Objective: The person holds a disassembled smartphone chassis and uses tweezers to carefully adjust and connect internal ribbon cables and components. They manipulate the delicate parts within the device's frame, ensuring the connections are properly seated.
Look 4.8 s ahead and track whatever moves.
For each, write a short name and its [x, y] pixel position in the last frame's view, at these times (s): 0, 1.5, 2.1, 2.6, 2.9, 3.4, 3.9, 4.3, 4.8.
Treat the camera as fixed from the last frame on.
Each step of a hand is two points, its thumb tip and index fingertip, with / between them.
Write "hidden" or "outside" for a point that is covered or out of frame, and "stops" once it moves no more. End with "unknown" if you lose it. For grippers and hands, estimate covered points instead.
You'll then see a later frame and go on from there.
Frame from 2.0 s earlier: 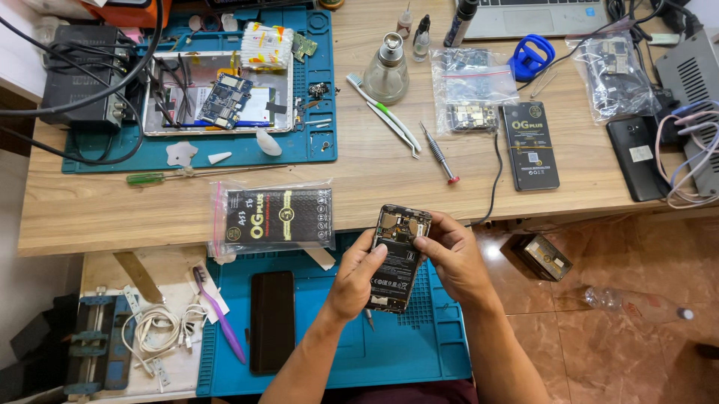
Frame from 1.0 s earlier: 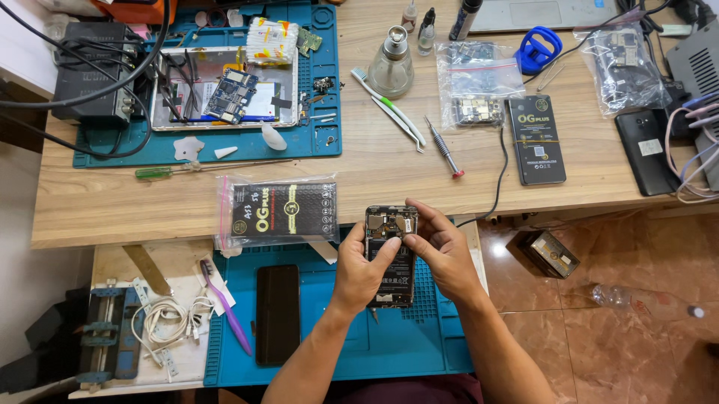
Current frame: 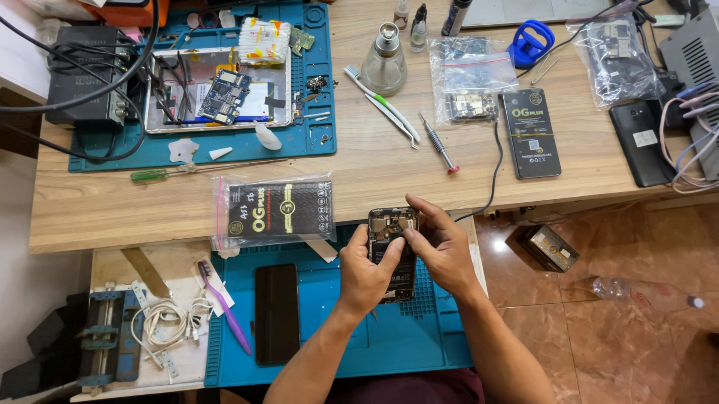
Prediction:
left hand: [402, 241]/[397, 227] [399, 239]/[395, 221] [390, 235]/[391, 222] [384, 232]/[385, 227] [386, 233]/[388, 228] [394, 240]/[394, 222] [397, 249]/[391, 223] [396, 247]/[389, 223] [392, 240]/[394, 235]
right hand: [405, 230]/[408, 195] [406, 231]/[401, 222] [407, 237]/[416, 223] [401, 241]/[411, 229] [403, 240]/[409, 227] [405, 234]/[399, 229] [407, 238]/[406, 235] [406, 236]/[406, 234] [406, 239]/[423, 220]

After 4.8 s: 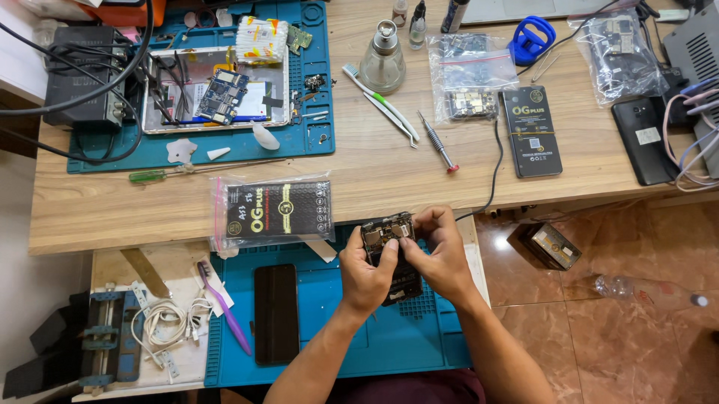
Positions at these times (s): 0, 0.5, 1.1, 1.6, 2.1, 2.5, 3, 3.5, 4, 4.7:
right hand: [405, 239]/[422, 220] [407, 244]/[425, 206] [409, 237]/[413, 197] [409, 235]/[412, 198] [409, 237]/[418, 195] [408, 233]/[414, 192] [402, 239]/[406, 202] [397, 243]/[401, 206] [404, 239]/[410, 210] [406, 236]/[414, 205]

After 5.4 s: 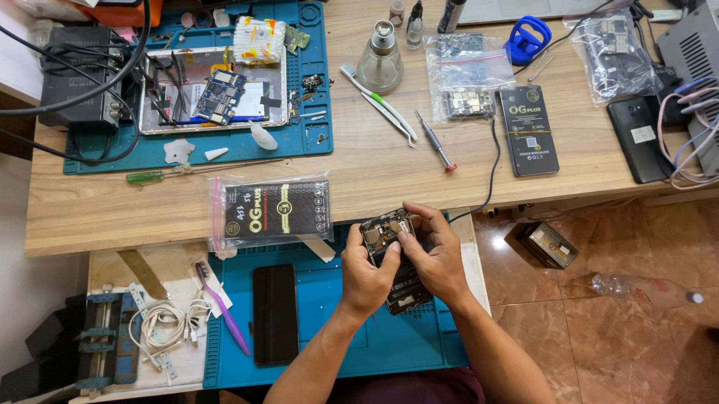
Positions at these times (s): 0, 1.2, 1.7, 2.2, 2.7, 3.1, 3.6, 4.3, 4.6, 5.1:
right hand: [406, 233]/[409, 201] [406, 237]/[406, 205] [403, 238]/[400, 235] [404, 236]/[403, 236] [403, 240]/[399, 237] [410, 236]/[414, 221] [398, 241]/[396, 241] [404, 243]/[408, 227] [403, 244]/[411, 228] [406, 239]/[415, 227]

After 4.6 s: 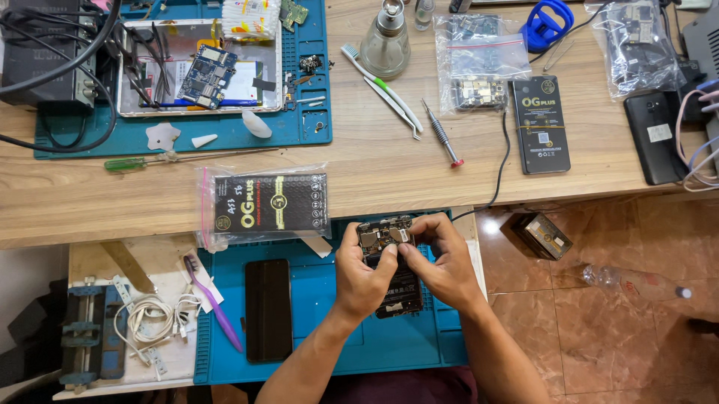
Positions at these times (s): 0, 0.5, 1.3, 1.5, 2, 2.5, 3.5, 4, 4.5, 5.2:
left hand: [390, 251]/[388, 234] [391, 245]/[394, 235] [392, 243]/[393, 229] [392, 245]/[392, 230] [396, 242]/[396, 232] [388, 238]/[390, 222] [386, 242]/[388, 211] [387, 239]/[388, 216] [391, 238]/[392, 215] [393, 238]/[391, 222]
right hand: [405, 245]/[414, 230] [408, 240]/[418, 227] [406, 239]/[416, 217] [405, 238]/[415, 216] [406, 239]/[421, 215] [412, 235]/[413, 198] [404, 242]/[400, 239] [404, 248]/[402, 247] [406, 246]/[401, 243] [406, 245]/[404, 242]

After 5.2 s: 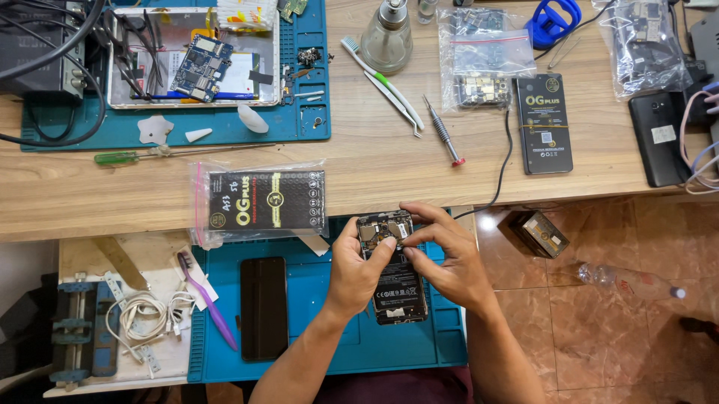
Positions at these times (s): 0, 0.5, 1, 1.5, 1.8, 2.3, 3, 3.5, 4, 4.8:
disassembled smartphone chassis: [392, 266] [393, 267] [392, 267] [393, 267] [393, 268] [390, 269] [388, 270] [386, 272] [377, 271] [354, 246]
left hand: [392, 239]/[391, 222] [395, 238]/[395, 223] [392, 242]/[392, 223] [393, 245]/[393, 225] [393, 245]/[393, 224] [394, 244]/[387, 217] [393, 249]/[391, 224] [392, 249]/[389, 225] [384, 245]/[375, 211] [341, 226]/[328, 199]
right hand: [405, 247]/[404, 243] [408, 247]/[409, 245] [406, 248]/[407, 248] [408, 248]/[408, 249] [408, 248]/[408, 249] [405, 252]/[405, 250] [410, 243]/[415, 205] [403, 243]/[401, 212] [411, 227]/[406, 202] [391, 126]/[391, 112]

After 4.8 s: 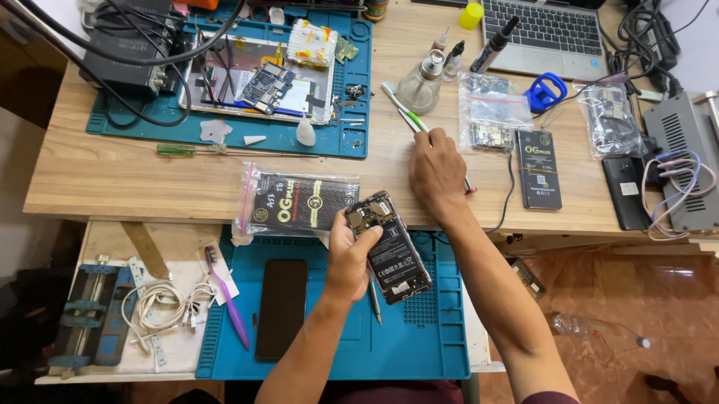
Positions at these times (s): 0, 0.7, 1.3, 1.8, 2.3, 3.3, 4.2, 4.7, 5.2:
disassembled smartphone chassis: [388, 247] [385, 242] [394, 245] [395, 245] [398, 246] [399, 246] [401, 249] [407, 258] [410, 285]
curved metal tweezers: [421, 135] [487, 215] [478, 286] [488, 299] [478, 305] [471, 307] [473, 304] [509, 298] [503, 255]
left hand: [379, 227]/[367, 205] [380, 225]/[366, 208] [390, 228]/[376, 209] [389, 228]/[376, 210] [394, 229]/[381, 210] [395, 230]/[382, 212] [397, 232]/[386, 216] [406, 240]/[394, 217] [407, 257]/[403, 234]
right hand: [421, 154]/[422, 142] [487, 218]/[485, 199] [464, 281]/[463, 275] [472, 294]/[473, 290] [465, 299]/[463, 294] [461, 299]/[459, 299] [456, 290]/[456, 284] [493, 287]/[496, 281] [482, 254]/[490, 244]

